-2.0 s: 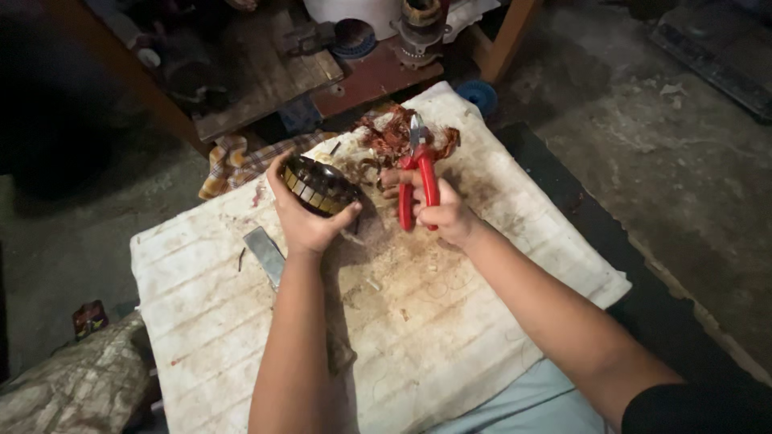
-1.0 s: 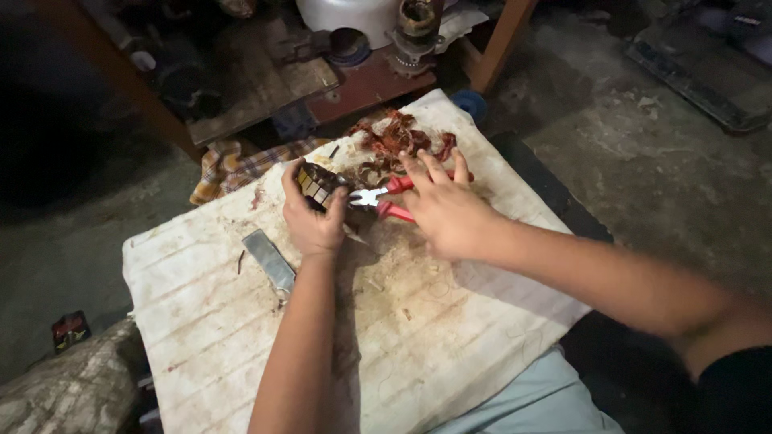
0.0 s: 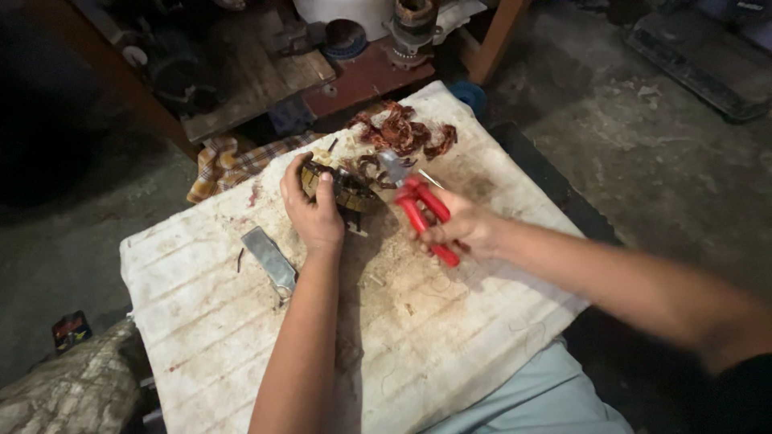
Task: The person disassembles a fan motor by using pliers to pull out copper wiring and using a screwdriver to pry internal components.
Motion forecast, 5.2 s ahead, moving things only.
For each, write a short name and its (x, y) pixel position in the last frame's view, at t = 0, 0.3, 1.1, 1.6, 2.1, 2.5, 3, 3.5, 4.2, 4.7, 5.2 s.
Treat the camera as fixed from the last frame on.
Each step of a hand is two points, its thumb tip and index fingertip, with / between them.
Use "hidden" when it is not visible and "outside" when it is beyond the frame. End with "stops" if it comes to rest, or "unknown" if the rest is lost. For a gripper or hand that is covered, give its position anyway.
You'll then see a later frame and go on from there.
red-handled cutting pliers: (417, 205) (416, 209) (403, 197) (394, 200) (406, 192) (385, 211) (392, 212) (402, 202) (395, 202) (391, 177) (429, 198)
left hand: (324, 175)/(305, 157) (324, 174)/(305, 155) (332, 175)/(305, 157) (329, 172)/(302, 157) (337, 179)/(308, 157) (327, 173)/(301, 159) (326, 175)/(300, 158) (332, 176)/(305, 156) (330, 177)/(302, 157) (336, 177)/(306, 155) (360, 190)/(291, 145)
right hand: (417, 234)/(396, 205) (407, 223)/(402, 217) (401, 177)/(384, 185) (393, 178)/(382, 184) (395, 173)/(384, 184) (385, 190)/(376, 183) (386, 224)/(388, 191) (435, 248)/(418, 192) (450, 238)/(416, 209) (444, 229)/(429, 209) (439, 227)/(443, 232)

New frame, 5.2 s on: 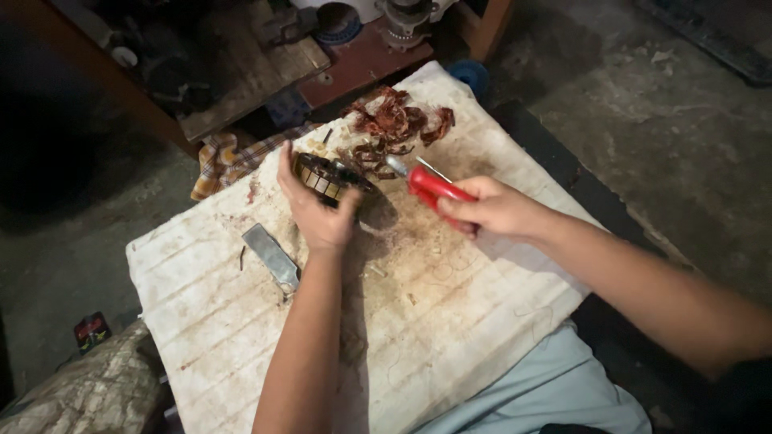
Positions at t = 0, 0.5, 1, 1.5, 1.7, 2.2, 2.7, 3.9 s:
red-handled cutting pliers: (429, 188) (445, 194) (409, 252) (412, 200) (413, 193) (409, 207) (406, 197) (393, 210)
left hand: (357, 185)/(285, 145) (333, 178)/(298, 148) (344, 179)/(303, 150) (356, 184)/(306, 154) (358, 188)/(311, 156) (360, 184)/(313, 160) (359, 178)/(309, 156) (352, 180)/(309, 160)
right hand: (441, 218)/(446, 222) (444, 238)/(429, 199) (409, 251)/(409, 233) (413, 182)/(416, 184) (415, 166)/(416, 173) (408, 187)/(405, 177) (405, 177)/(399, 171) (395, 192)/(393, 195)

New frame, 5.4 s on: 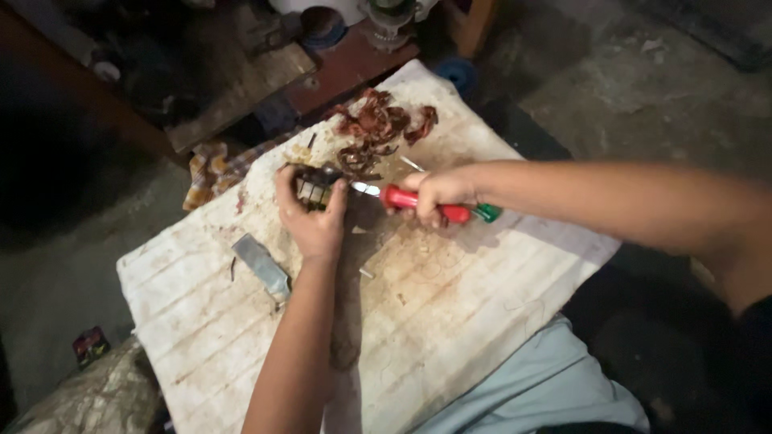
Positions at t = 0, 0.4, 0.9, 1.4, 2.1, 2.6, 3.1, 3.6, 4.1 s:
round metal fan motor stator: (318, 187) (316, 187) (321, 188) (319, 189) (320, 185) (305, 180) stops
red-handled cutting pliers: (405, 199) (398, 200) (395, 193) (405, 217) (412, 155) (405, 181) (396, 182) (386, 169) (388, 196)
left hand: (343, 183)/(302, 170) (340, 183)/(297, 168) (342, 185)/(297, 169) (340, 187)/(296, 169) (332, 181)/(285, 155) (336, 183)/(267, 159) (326, 184)/(277, 152) (328, 180)/(279, 153) (339, 183)/(276, 154)
right hand: (431, 223)/(397, 205) (432, 228)/(409, 186) (436, 208)/(421, 199) (440, 232)/(422, 223) (449, 183)/(402, 157) (433, 211)/(377, 182) (438, 225)/(410, 184) (417, 194)/(409, 160) (407, 210)/(427, 212)

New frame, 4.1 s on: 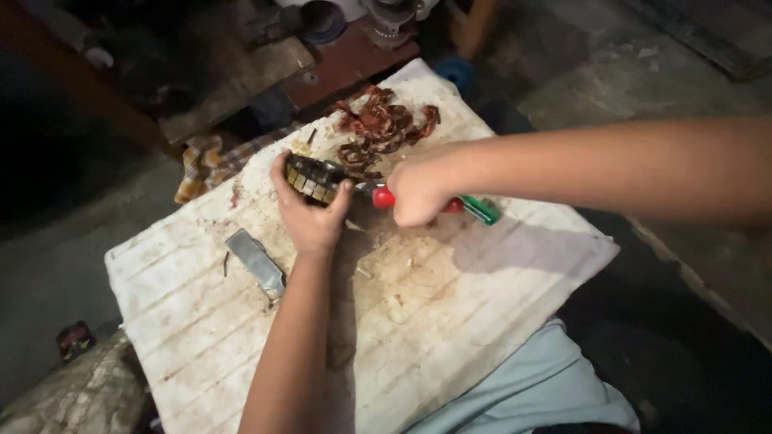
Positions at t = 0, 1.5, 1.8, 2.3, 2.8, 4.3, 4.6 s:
red-handled cutting pliers: (398, 197) (389, 201) (394, 214) (400, 177) (391, 208) (405, 206) (404, 215)
right hand: (417, 212)/(436, 214) (402, 183)/(388, 180) (418, 200)/(398, 189) (395, 148)/(391, 155) (401, 196)/(396, 192) (447, 235)/(393, 218) (453, 236)/(388, 223)

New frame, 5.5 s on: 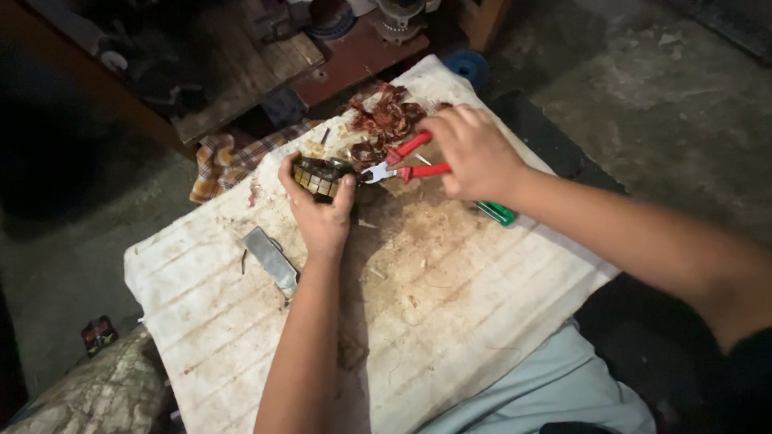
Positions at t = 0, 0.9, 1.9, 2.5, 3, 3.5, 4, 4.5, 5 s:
red-handled cutting pliers: (409, 160) (404, 187) (420, 152) (422, 149) (422, 169) (404, 158) (401, 164) (401, 175) (404, 182)
left hand: (350, 177)/(294, 153) (349, 179)/(293, 154) (386, 205)/(295, 150) (371, 196)/(278, 153) (347, 185)/(290, 154) (350, 184)/(293, 155) (354, 185)/(292, 155) (355, 183)/(291, 154) (350, 185)/(297, 158)
right hand: (452, 176)/(425, 131) (449, 205)/(436, 196) (456, 180)/(387, 156) (444, 186)/(405, 137) (447, 202)/(424, 179) (449, 171)/(408, 144) (436, 182)/(431, 156) (434, 207)/(429, 189) (453, 234)/(419, 187)

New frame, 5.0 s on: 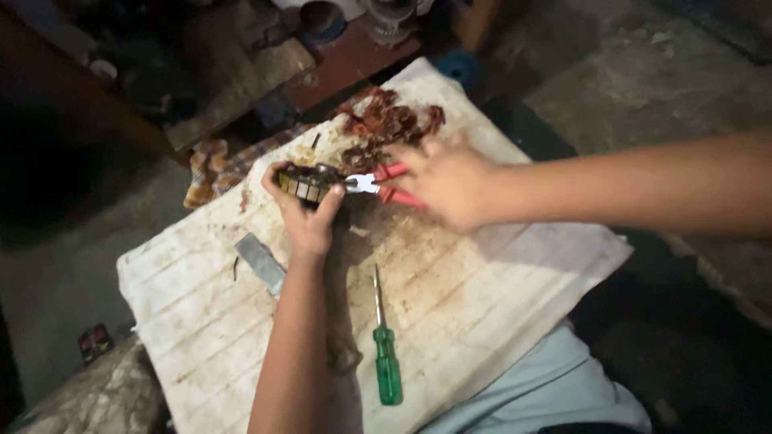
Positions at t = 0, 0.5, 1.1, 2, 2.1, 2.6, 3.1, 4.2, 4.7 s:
red-handled cutting pliers: (391, 184) (399, 179) (401, 176) (386, 167) (385, 172) (387, 163) (386, 198) (388, 187) (396, 195)
right hand: (440, 236)/(406, 190) (427, 200)/(421, 175) (410, 160)/(391, 149) (387, 142)/(378, 139) (381, 149)/(370, 140) (386, 133)/(371, 128) (414, 195)/(389, 157) (433, 209)/(396, 153) (450, 231)/(388, 215)

